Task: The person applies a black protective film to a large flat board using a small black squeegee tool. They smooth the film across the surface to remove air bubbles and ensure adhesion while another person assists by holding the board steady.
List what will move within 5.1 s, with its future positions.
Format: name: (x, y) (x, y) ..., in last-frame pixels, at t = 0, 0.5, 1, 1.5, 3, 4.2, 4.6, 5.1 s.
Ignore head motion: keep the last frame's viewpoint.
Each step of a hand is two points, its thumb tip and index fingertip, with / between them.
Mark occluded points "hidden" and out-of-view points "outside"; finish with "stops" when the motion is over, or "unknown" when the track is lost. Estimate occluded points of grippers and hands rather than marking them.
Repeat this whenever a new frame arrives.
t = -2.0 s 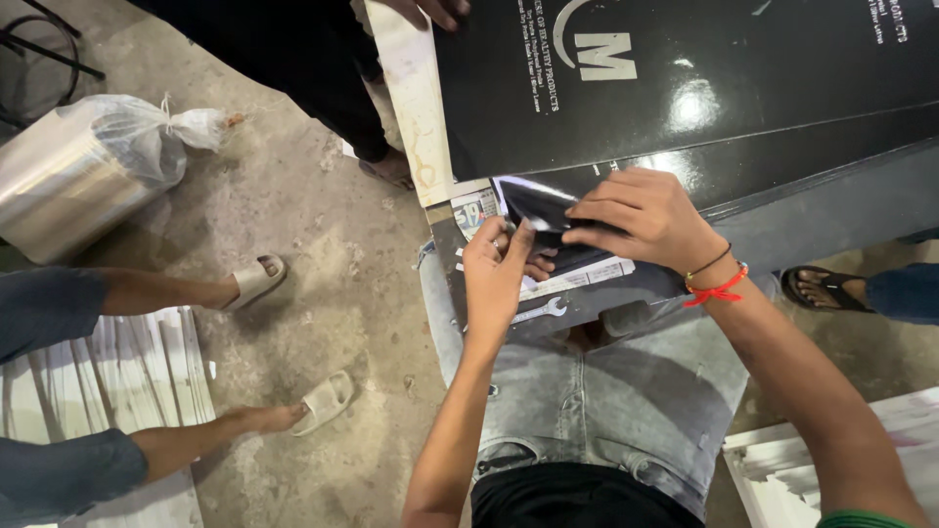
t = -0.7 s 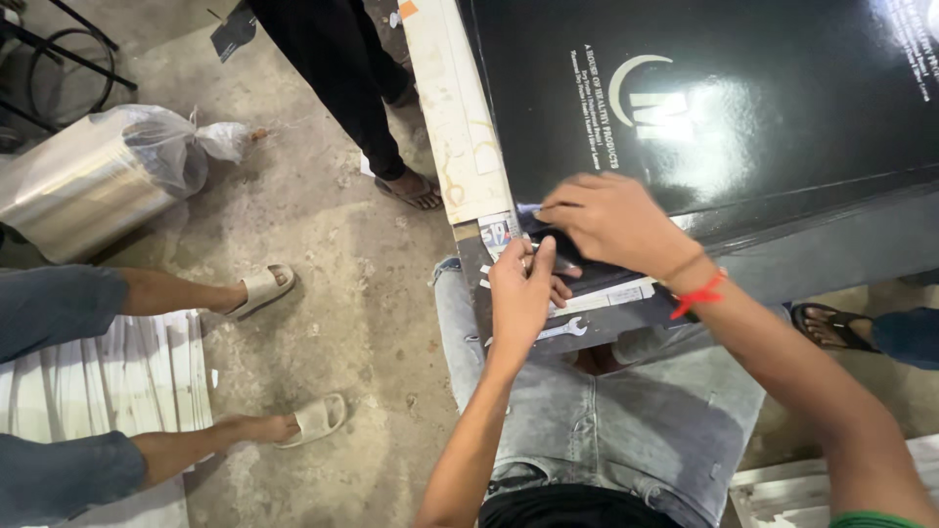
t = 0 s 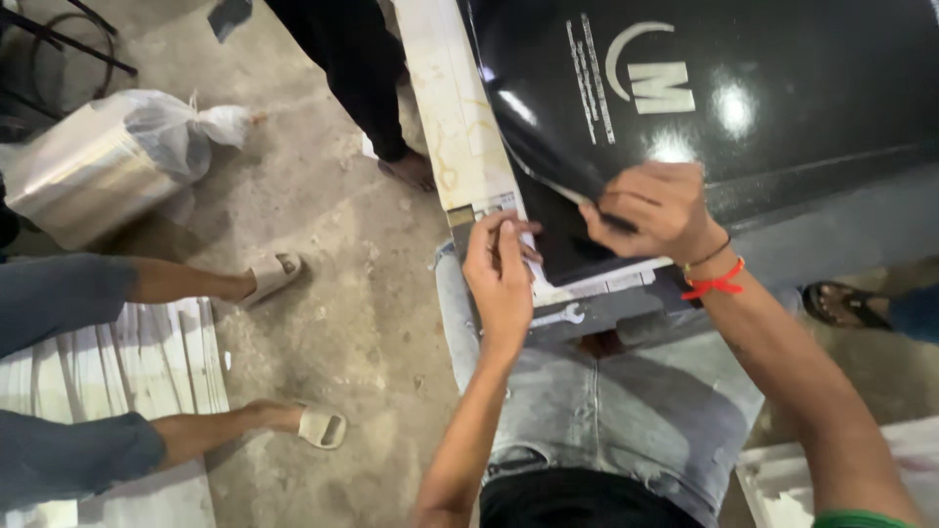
glossy black printed sheet: (719, 103) (694, 102) hidden hidden hidden hidden hidden hidden
glossy black printed sheet: hidden (725, 172) (757, 142) (799, 100) (691, 105) hidden hidden hidden
glossy black printed sheet: hidden hidden hidden hidden (732, 182) (672, 128) stops
left hand: (509, 222)/(519, 212) (518, 232)/(512, 216) (551, 230)/(559, 241) (561, 235)/(544, 255) (554, 242)/(546, 243) (553, 240)/(551, 239) (555, 225)/(538, 258) (540, 222)/(544, 250)
right hand: (583, 204)/(607, 207) (576, 205)/(609, 215) (585, 194)/(600, 187) (692, 111)/(678, 119) (592, 213)/(597, 198) (548, 241)/(541, 202) (572, 245)/(549, 202) (571, 227)/(563, 202)

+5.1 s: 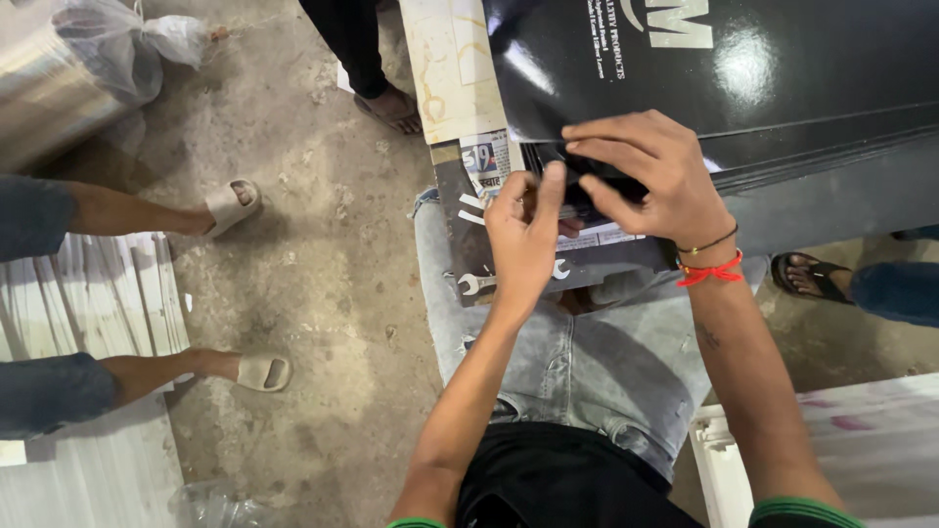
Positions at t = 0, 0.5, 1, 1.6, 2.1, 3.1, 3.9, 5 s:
glossy black printed sheet: (741, 147) (739, 116) (825, 32) (718, 55) (718, 55) (718, 55) hidden hidden
glossy black printed sheet: hidden hidden hidden (746, 139) (749, 141) (793, 125) outside (746, 51)
left hand: (553, 170)/(554, 202) (562, 177)/(559, 195) (564, 182)/(562, 191) (571, 181)/(556, 202) (560, 182)/(563, 196) (562, 183)/(567, 198) (564, 182)/(564, 191) (572, 188)/(569, 203)
right hand: (588, 176)/(584, 147) (606, 157)/(607, 131) (740, 40)/(720, 8) (586, 181)/(586, 126) (615, 171)/(612, 147) (615, 195)/(620, 162) (771, 58)/(768, 30) (611, 190)/(613, 166)

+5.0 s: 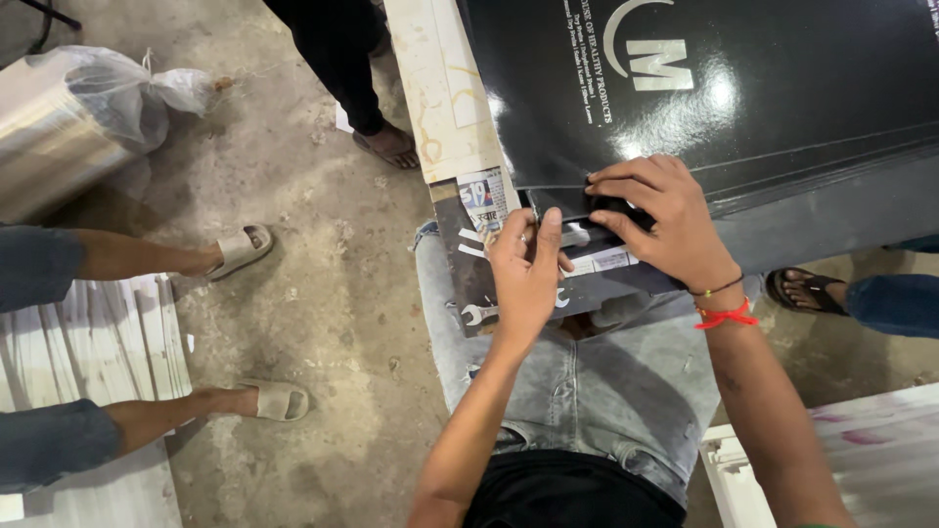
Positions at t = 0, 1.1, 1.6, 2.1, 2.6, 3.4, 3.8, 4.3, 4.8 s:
glossy black printed sheet: (734, 179) (724, 90) (823, 50) (698, 77) (698, 77) hidden hidden hidden hidden
glossy black printed sheet: hidden hidden hidden (716, 174) (728, 167) (731, 98) (811, 96) (697, 85) (697, 85)
left hand: (557, 215)/(555, 228) (552, 218)/(559, 190) (556, 217)/(558, 215) (563, 213)/(556, 232) (568, 218)/(556, 228) (561, 214)/(555, 228) (562, 214)/(562, 225) (564, 217)/(558, 236) (564, 219)/(560, 241)
right hand: (595, 215)/(595, 192) (569, 223)/(578, 156) (692, 46)/(690, 56) (572, 213)/(569, 172) (599, 195)/(598, 181) (608, 197)/(608, 173) (730, 117)/(720, 88) (593, 195)/(592, 157) (596, 230)/(599, 187)

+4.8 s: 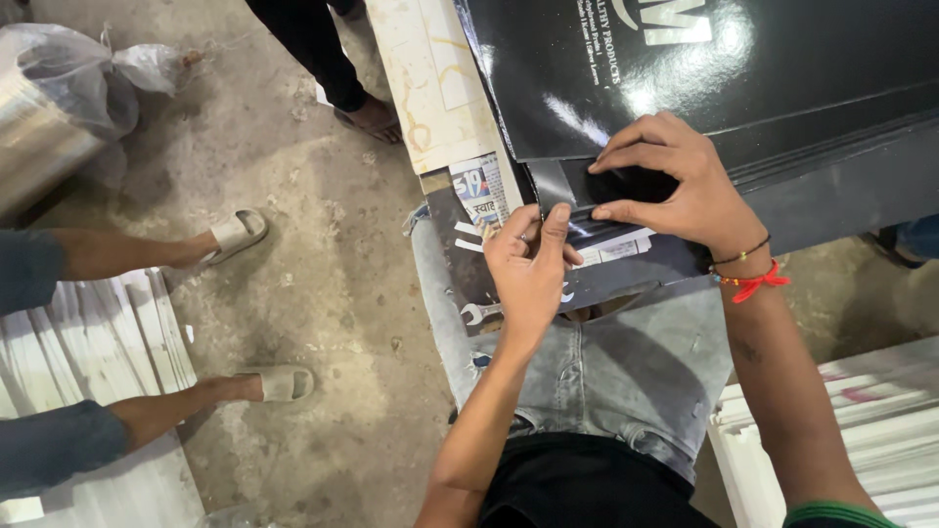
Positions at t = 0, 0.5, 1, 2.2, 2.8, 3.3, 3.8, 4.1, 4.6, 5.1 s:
glossy black printed sheet: (741, 144) (743, 138) (755, 120) (755, 36) (755, 36) (755, 36) hidden hidden hidden hidden
glossy black printed sheet: hidden hidden hidden (753, 141) (764, 147) (767, 134) (755, 63) (759, 58) (739, 43) (739, 43)
left hand: (564, 208)/(560, 230) (559, 211)/(567, 197) (565, 206)/(566, 215) (563, 208)/(568, 226) (573, 219)/(586, 210) (572, 213)/(570, 228) (573, 213)/(570, 229) (570, 210)/(569, 227) (567, 210)/(567, 217) (569, 211)/(571, 218)
right hand: (599, 218)/(602, 171) (591, 215)/(593, 159) (581, 207)/(583, 167) (577, 197)/(570, 169) (592, 208)/(584, 171) (585, 203)/(598, 192) (588, 200)/(590, 184) (626, 155)/(628, 151) (570, 168)/(545, 155) (584, 220)/(584, 184)

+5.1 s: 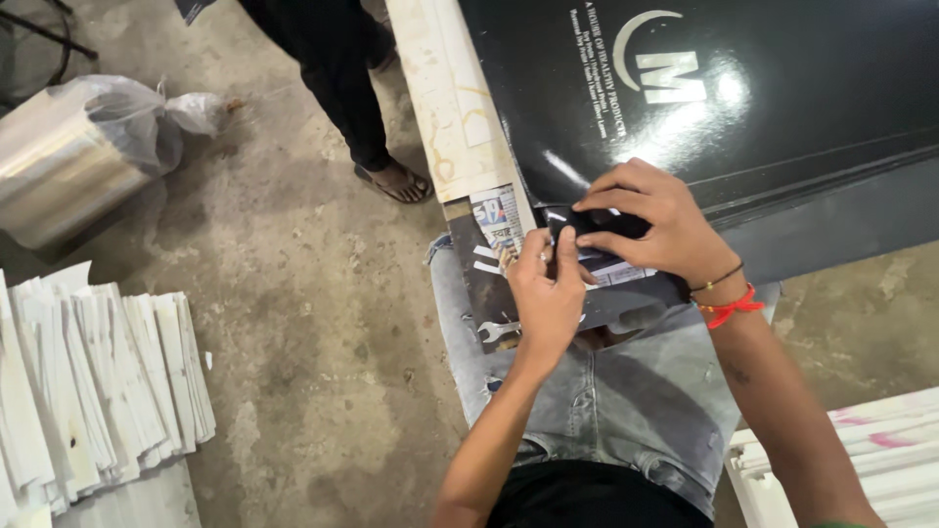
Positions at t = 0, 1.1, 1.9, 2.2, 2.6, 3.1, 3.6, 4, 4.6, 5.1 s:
glossy black printed sheet: (741, 188) (752, 123) (729, 86) (729, 86) (729, 86) (729, 86) hidden hidden hidden hidden
glossy black printed sheet: hidden hidden hidden (752, 177) (755, 181) (762, 175) (782, 119) (852, 89) (730, 141) (730, 141)
left hand: (573, 233)/(575, 240) (573, 234)/(580, 224) (576, 227)/(578, 235) (580, 234)/(587, 224) (579, 235)/(586, 222) (578, 233)/(587, 229) (573, 230)/(584, 229) (567, 228)/(578, 227) (563, 231)/(577, 223) (541, 236)/(526, 225)
right hand: (587, 240)/(586, 208) (601, 202)/(601, 185) (555, 196)/(546, 175) (594, 243)/(590, 200) (600, 224)/(602, 205) (608, 207)/(605, 191) (673, 105)/(667, 108) (706, 94)/(693, 88) (585, 257)/(577, 213) (609, 212)/(615, 202)

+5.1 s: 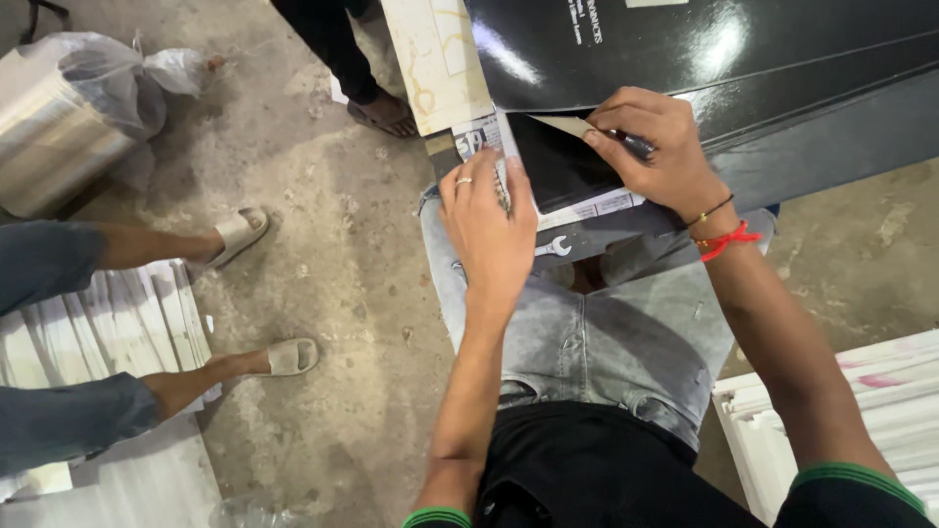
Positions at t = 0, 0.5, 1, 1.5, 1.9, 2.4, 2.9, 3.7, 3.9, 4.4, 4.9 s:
glossy black printed sheet: (741, 106) (732, 97) (738, 68) (824, 20) (683, 44) (683, 44) hidden hidden hidden hidden hidden
stack of black printed sheets: hidden hidden hidden hidden hidden hidden (675, 80) (670, 113) (682, 104) (701, 114) (701, 114)
glossy black printed sheet: hidden hidden hidden hidden hidden hidden hidden hidden hidden (688, 59) (705, 46)
left hand: (518, 166)/(504, 157) (544, 168)/(521, 168) (562, 162)/(524, 152) (555, 163)/(515, 163) (499, 154)/(481, 129) (486, 146)/(492, 121) (492, 145)/(507, 135) (515, 160)/(509, 155) (519, 161)/(512, 157) (523, 162)/(509, 161) (508, 129)/(519, 141)
right hand: (587, 137)/(593, 126) (587, 138)/(592, 129) (597, 121)/(607, 117) (636, 5)/outside (548, 137)/(536, 108) (555, 215)/(553, 140) (577, 188)/(576, 166) (590, 260)/(586, 233) (601, 208)/(603, 176) (560, 203)/(564, 139) (597, 100)/(599, 93)

